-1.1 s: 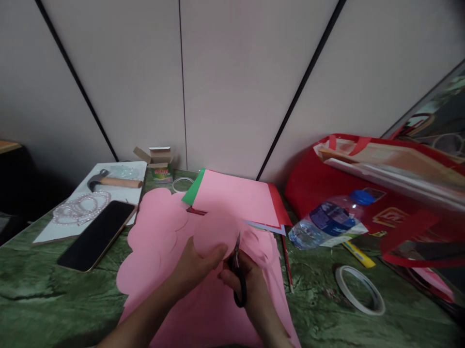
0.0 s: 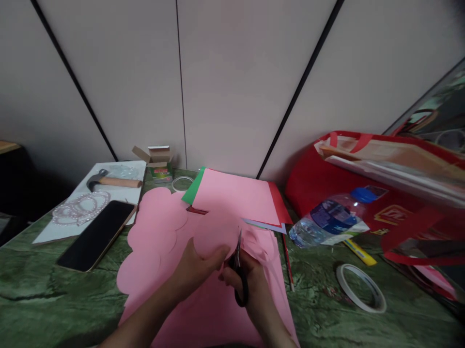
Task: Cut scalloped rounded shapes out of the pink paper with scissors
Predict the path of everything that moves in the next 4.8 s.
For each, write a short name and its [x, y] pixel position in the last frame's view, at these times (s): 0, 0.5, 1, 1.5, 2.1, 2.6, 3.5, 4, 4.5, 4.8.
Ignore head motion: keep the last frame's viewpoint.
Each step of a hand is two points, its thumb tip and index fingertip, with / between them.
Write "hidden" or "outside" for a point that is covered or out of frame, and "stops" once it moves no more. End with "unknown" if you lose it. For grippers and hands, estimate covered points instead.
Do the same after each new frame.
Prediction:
black-handled scissors: [238, 266] [238, 266] [239, 265] [239, 265] [242, 264] [243, 261] [278, 253] [290, 247] [281, 248] [281, 256]
pink paper circle: hidden [217, 233] [216, 231] [216, 230] [218, 228] [194, 213] hidden hidden hidden hidden
partly cut pink paper piece: hidden [222, 270] [220, 272] [220, 272] [214, 273] [214, 273] [214, 273] [211, 277] [205, 306] [204, 319]
right hand: [220, 269]/[226, 266] [222, 268]/[226, 268] [222, 269]/[226, 269] [223, 267]/[227, 272] [225, 263]/[231, 271] [227, 255]/[231, 263] [266, 247]/[277, 235] [279, 241]/[282, 233] [270, 244]/[270, 241] [269, 247]/[269, 243]

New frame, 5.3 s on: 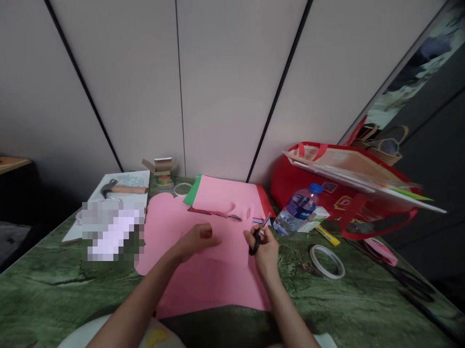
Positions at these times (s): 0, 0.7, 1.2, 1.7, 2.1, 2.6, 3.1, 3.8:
black-handled scissors: [258, 237] [223, 248] [229, 243] [233, 247] [233, 248] [234, 249] [236, 243] [237, 242]
partly cut pink paper piece: [215, 227] [220, 204] [218, 204] [220, 208] stops
left hand: [222, 238]/[212, 241] [216, 217]/[208, 234] [218, 225]/[205, 241] [220, 228]/[210, 248] [222, 232]/[213, 252] [224, 233]/[214, 253] [226, 236]/[210, 250] [225, 236]/[210, 250]
right hand: [245, 231]/[253, 231] [208, 249]/[213, 243] [215, 242]/[219, 237] [220, 245]/[222, 244] [220, 246]/[223, 244] [221, 245]/[224, 246] [225, 242]/[229, 235] [226, 239]/[228, 234]

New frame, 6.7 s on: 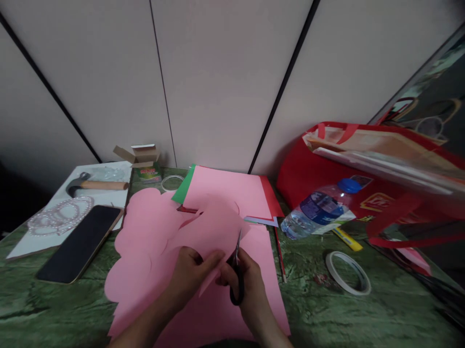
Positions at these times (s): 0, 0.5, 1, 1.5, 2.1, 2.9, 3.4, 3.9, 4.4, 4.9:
left hand: [220, 252]/[213, 282] [221, 255]/[198, 273] [222, 254]/[198, 272] [222, 254]/[216, 278] [220, 254]/[196, 271] [219, 252]/[193, 267] [220, 254]/[196, 270] [218, 254]/[194, 267] [218, 252]/[192, 265] [215, 252]/[193, 264]
right hand: [219, 261]/[224, 265] [221, 264]/[229, 252] [223, 262]/[226, 251] [222, 263]/[227, 256] [222, 261]/[225, 258] [217, 269]/[226, 259] [220, 265]/[226, 256] [222, 261]/[226, 257] [223, 263]/[226, 260] [222, 263]/[231, 264]

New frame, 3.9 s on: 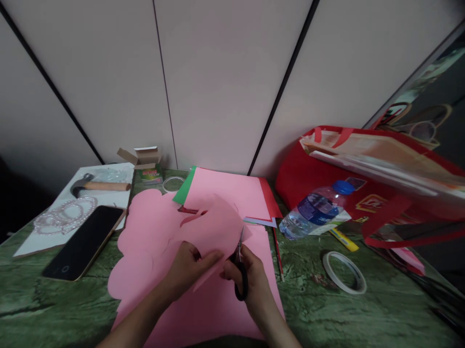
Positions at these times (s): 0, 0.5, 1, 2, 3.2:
left hand: [218, 253]/[195, 265] [218, 251]/[193, 263] [216, 251]/[195, 261] [223, 260]/[219, 247] [216, 250]/[202, 240]
right hand: [222, 259]/[225, 256] [223, 261]/[226, 258] [222, 261]/[230, 262] [229, 256]/[226, 266] [218, 270]/[226, 259]

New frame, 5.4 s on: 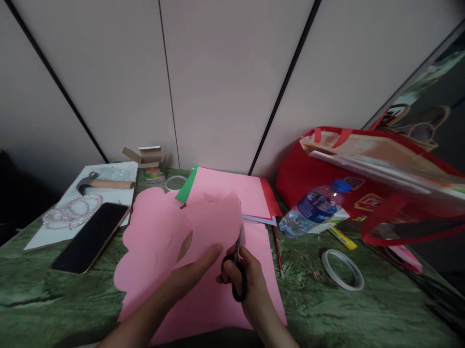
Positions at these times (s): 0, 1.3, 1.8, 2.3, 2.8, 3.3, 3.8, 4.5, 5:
left hand: [217, 244]/[213, 244] [219, 246]/[218, 257] unknown
right hand: [223, 259]/[228, 258] [218, 263]/[224, 258] [219, 261]/[225, 252] [221, 261]/[228, 248] [219, 260]/[228, 248] [219, 260]/[227, 250] [220, 260]/[226, 250] [220, 262]/[225, 249] [218, 266]/[229, 242]

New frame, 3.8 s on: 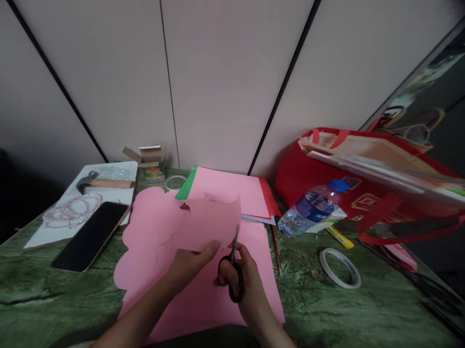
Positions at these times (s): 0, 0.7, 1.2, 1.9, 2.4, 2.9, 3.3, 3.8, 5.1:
black-handled scissors: [232, 260] [230, 262] [231, 263] [231, 263] [232, 263] [232, 263] [232, 264] [231, 264] [227, 268]
left hand: [215, 241]/[217, 243] [216, 237]/[216, 250] [223, 248]/[225, 256] [222, 247]/[224, 245] [222, 249]/[223, 247] [220, 248]/[220, 260] [219, 248]/[221, 255] [216, 243]/[220, 245] [218, 239]/[218, 243]
right hand: [219, 258]/[225, 249] [219, 259]/[224, 248] [218, 263]/[228, 241] [215, 268]/[226, 240] [210, 273]/[226, 241] [213, 263]/[226, 243] [217, 260]/[226, 244] [213, 265]/[223, 249] [209, 268]/[220, 249]

